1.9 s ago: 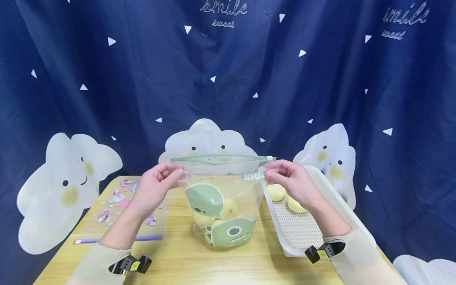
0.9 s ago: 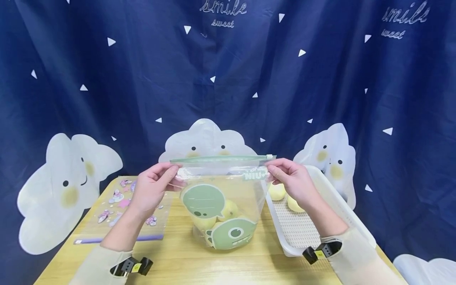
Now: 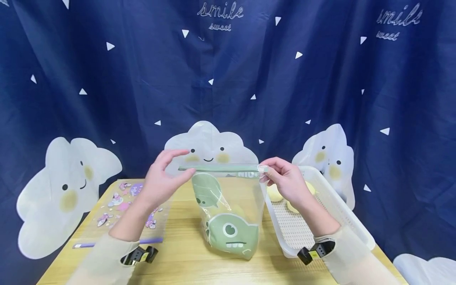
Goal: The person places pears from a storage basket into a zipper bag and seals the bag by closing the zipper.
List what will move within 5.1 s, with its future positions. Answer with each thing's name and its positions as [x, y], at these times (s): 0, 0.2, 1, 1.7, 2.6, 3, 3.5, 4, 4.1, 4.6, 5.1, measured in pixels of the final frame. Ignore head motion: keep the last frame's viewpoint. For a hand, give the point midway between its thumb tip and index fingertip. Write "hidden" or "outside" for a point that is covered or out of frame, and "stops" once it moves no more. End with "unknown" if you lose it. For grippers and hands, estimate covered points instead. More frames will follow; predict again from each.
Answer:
left hand: [192, 162] [221, 168] [254, 166] [252, 163] [217, 163] [200, 165] [187, 167] [180, 168] [180, 168] [190, 183] [190, 181]
right hand: [261, 170] [260, 170] [257, 171] [263, 165] [272, 163] [275, 163] [277, 165] [276, 165] [276, 165] [275, 166] [272, 167]

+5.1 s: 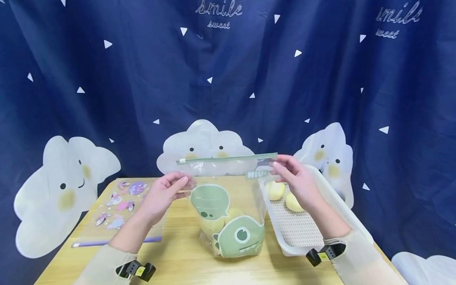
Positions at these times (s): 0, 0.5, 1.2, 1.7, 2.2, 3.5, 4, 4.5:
green dinosaur zipper bag with pears: [229, 207] [226, 204] [224, 165] [221, 170] [220, 169] [218, 166] stops
left hand: [188, 180] [187, 176] [190, 142] [190, 148] [188, 148] [166, 170] unknown
right hand: [271, 166] [266, 178] [258, 146] [253, 152] [253, 152] [255, 177] [259, 199] [259, 201]

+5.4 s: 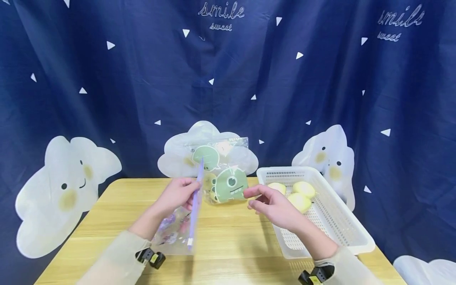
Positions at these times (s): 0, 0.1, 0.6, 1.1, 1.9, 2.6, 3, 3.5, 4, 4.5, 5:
purple cartoon zipper bag: [180, 222] [188, 218] [215, 215] [221, 202] [217, 201] [216, 213] [214, 211] [207, 214] [204, 215] stops
left hand: [198, 191] [207, 185] [224, 177] [203, 175] [199, 175] [208, 184] stops
right hand: [246, 200] [238, 200] [232, 196] [258, 186] [255, 192] [251, 190] [264, 169] [282, 174] [289, 195] [292, 203] [292, 202]

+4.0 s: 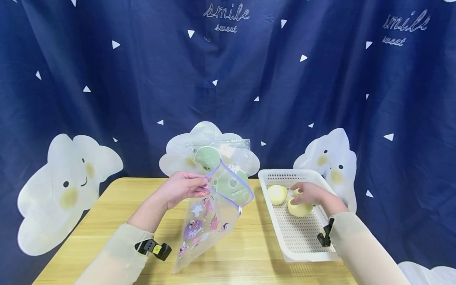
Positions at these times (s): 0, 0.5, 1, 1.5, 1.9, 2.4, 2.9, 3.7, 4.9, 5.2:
yellow pear: [300, 207] [297, 205] [297, 205] [296, 185] [293, 168] [271, 161] [243, 168] [234, 184] [207, 212] [206, 211]
right hand: [291, 197] [294, 205] [294, 204] [295, 182] [295, 165] [273, 158] [245, 168] [230, 186] [281, 171] [290, 177]

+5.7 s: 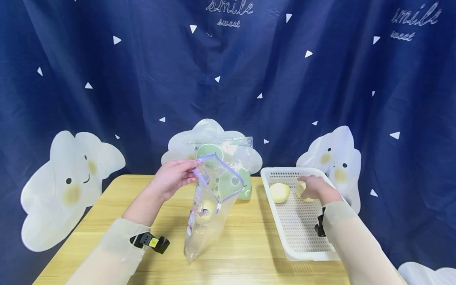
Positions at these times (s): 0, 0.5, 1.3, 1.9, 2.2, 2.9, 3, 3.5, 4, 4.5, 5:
yellow pear: [306, 192] [304, 185] [302, 173] [275, 154] [257, 153] [230, 173] [228, 179] [223, 197] [210, 229] stops

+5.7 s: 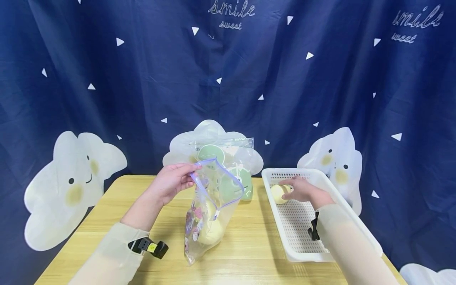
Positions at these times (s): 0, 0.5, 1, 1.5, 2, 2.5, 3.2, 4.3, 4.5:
yellow pear: [281, 194] [285, 200] [287, 188] [284, 158] [255, 154] [227, 172] [226, 191] [224, 218] [224, 217]
right hand: [281, 192] [285, 199] [286, 189] [285, 161] [256, 159] [228, 175] [223, 191] [227, 216] [226, 215]

